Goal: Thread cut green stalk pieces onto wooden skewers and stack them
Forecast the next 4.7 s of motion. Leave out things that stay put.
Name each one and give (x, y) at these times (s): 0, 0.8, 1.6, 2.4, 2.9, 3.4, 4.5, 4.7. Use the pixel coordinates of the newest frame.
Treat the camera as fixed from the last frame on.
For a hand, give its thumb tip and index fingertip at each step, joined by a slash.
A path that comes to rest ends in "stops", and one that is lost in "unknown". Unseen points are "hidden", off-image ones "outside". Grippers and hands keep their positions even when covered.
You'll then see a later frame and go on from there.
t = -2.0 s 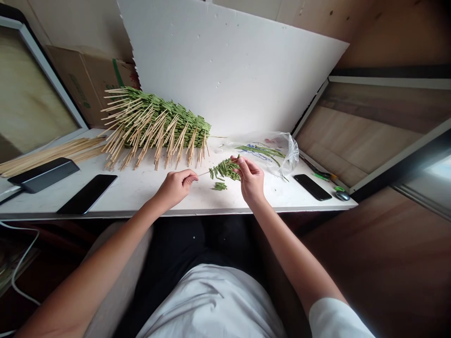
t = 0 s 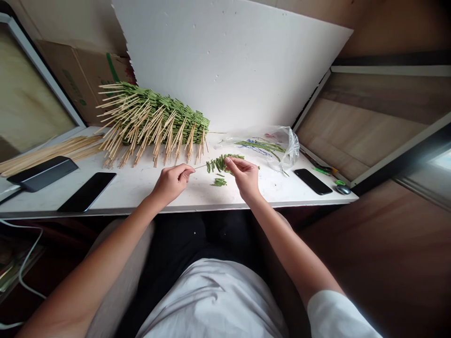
wooden skewer with green stalk pieces: (211, 165) (203, 164) (210, 173) (215, 180) (216, 180) (218, 180) (207, 168) (207, 168)
cut green stalk piece: hidden (225, 174) (237, 175) (236, 175) (236, 175) (234, 171) hidden hidden
cut green stalk piece: hidden hidden hidden hidden hidden hidden (226, 176) (234, 171)
left hand: (191, 170)/(194, 174) (185, 169)/(188, 172) (191, 176)/(193, 182) (197, 182)/(198, 187) (198, 182)/(200, 188) (201, 183)/(203, 189) (187, 173)/(191, 177) (187, 173)/(191, 178)
right hand: (226, 159)/(225, 160) (224, 173)/(222, 172) (241, 172)/(238, 173) (241, 172)/(238, 172) (241, 172)/(240, 172) (237, 172)/(237, 173) (220, 177)/(220, 179) (222, 172)/(224, 172)

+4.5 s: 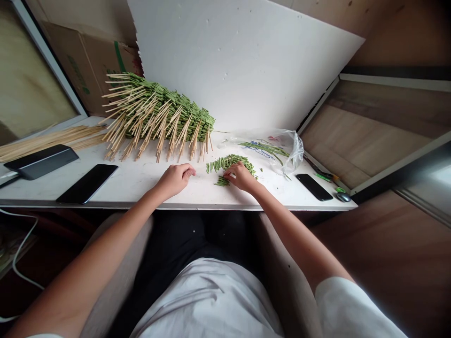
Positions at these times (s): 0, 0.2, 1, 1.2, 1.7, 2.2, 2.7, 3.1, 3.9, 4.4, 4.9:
wooden skewer with green stalk pieces: (211, 167) (211, 167) (221, 177) (221, 177) (221, 178) (221, 177) (222, 179) (223, 181) (214, 168) (212, 166) (219, 175)
cut green stalk piece: (229, 177) (238, 172) (241, 172) (241, 172) (242, 173) (244, 173) (243, 173) hidden hidden hidden hidden
cut green stalk piece: hidden hidden hidden hidden hidden hidden hidden hidden (228, 181) (235, 175) (243, 170)
left hand: (191, 171)/(195, 175) (191, 171)/(195, 175) (202, 179)/(203, 186) (203, 180)/(203, 186) (202, 181)/(203, 187) (202, 180)/(204, 185) (203, 180)/(205, 186) (203, 182)/(206, 188) (193, 172)/(196, 177) (192, 171)/(194, 176) (201, 177)/(200, 183)
right hand: (223, 177)/(223, 178) (226, 171)/(228, 172) (248, 170)/(245, 169) (247, 169)/(244, 170) (247, 171)/(246, 170) (249, 170)/(247, 171) (247, 171)/(243, 173) (243, 173)/(240, 175) (226, 180)/(225, 180) (225, 175)/(227, 175) (248, 167)/(245, 167)

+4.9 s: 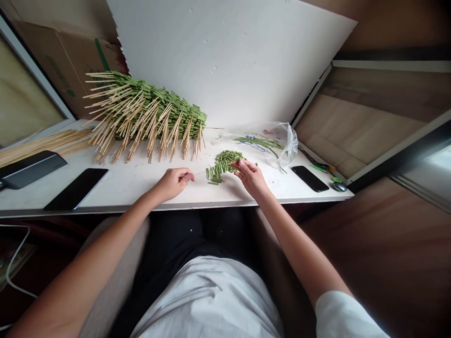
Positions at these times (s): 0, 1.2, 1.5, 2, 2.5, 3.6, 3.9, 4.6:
right hand: (240, 162)/(238, 162) (237, 169)/(237, 169) (236, 169)/(236, 170) (236, 172)/(236, 171) (237, 170)/(233, 166) (236, 167)/(234, 168) (242, 165)/(240, 167) (242, 167)/(240, 167)

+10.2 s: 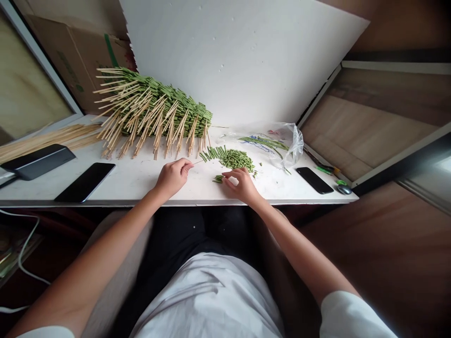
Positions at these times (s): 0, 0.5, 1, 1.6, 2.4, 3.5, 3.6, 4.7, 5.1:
wooden skewer with green stalk pieces: (210, 155) (210, 155) (220, 164) (221, 165) (220, 166) (221, 166) stops
cut green stalk piece: (223, 177) (224, 171) (243, 164) (242, 164) (243, 166) (244, 167) hidden hidden hidden
left hand: (190, 165)/(191, 168) (190, 165)/(191, 168) (199, 172)/(200, 174) (202, 174)/(202, 176) (201, 174)/(201, 177) (199, 173)/(201, 176) (198, 173)/(201, 176) (204, 173)/(203, 176) (202, 172)/(203, 176)
right hand: (222, 179)/(220, 177) (223, 173)/(222, 171) (248, 160)/(245, 160) (246, 161)/(245, 161) (244, 163)/(246, 162) (244, 163)/(242, 165) (244, 164)/(242, 165) (246, 162)/(245, 160) (246, 165)/(245, 162)

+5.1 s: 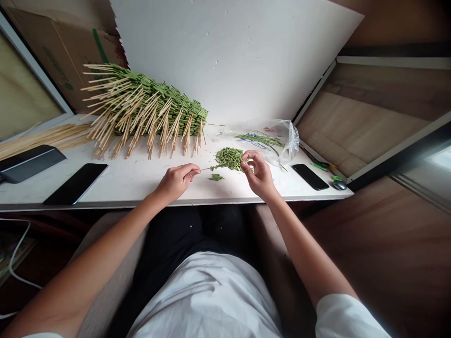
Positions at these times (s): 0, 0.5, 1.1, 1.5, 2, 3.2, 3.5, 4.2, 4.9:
wooden skewer with green stalk pieces: (219, 165) (216, 166) (212, 160) (212, 161) (211, 161) (209, 159) (208, 157) (211, 160) (214, 164)
left hand: (197, 171)/(198, 175) (195, 170)/(196, 174) (188, 166)/(190, 170) (189, 167)/(190, 170) (188, 166)/(189, 169) (186, 165)/(187, 168) (185, 164)/(186, 168) (188, 166)/(189, 169) (192, 169)/(193, 172)
right hand: (241, 163)/(240, 160) (240, 161)/(238, 158) (256, 162)/(254, 168) (251, 173)/(254, 171) (252, 168)/(252, 172) (227, 175)/(225, 170) (219, 174)/(216, 172) (236, 157)/(235, 158) (236, 156)/(234, 157)

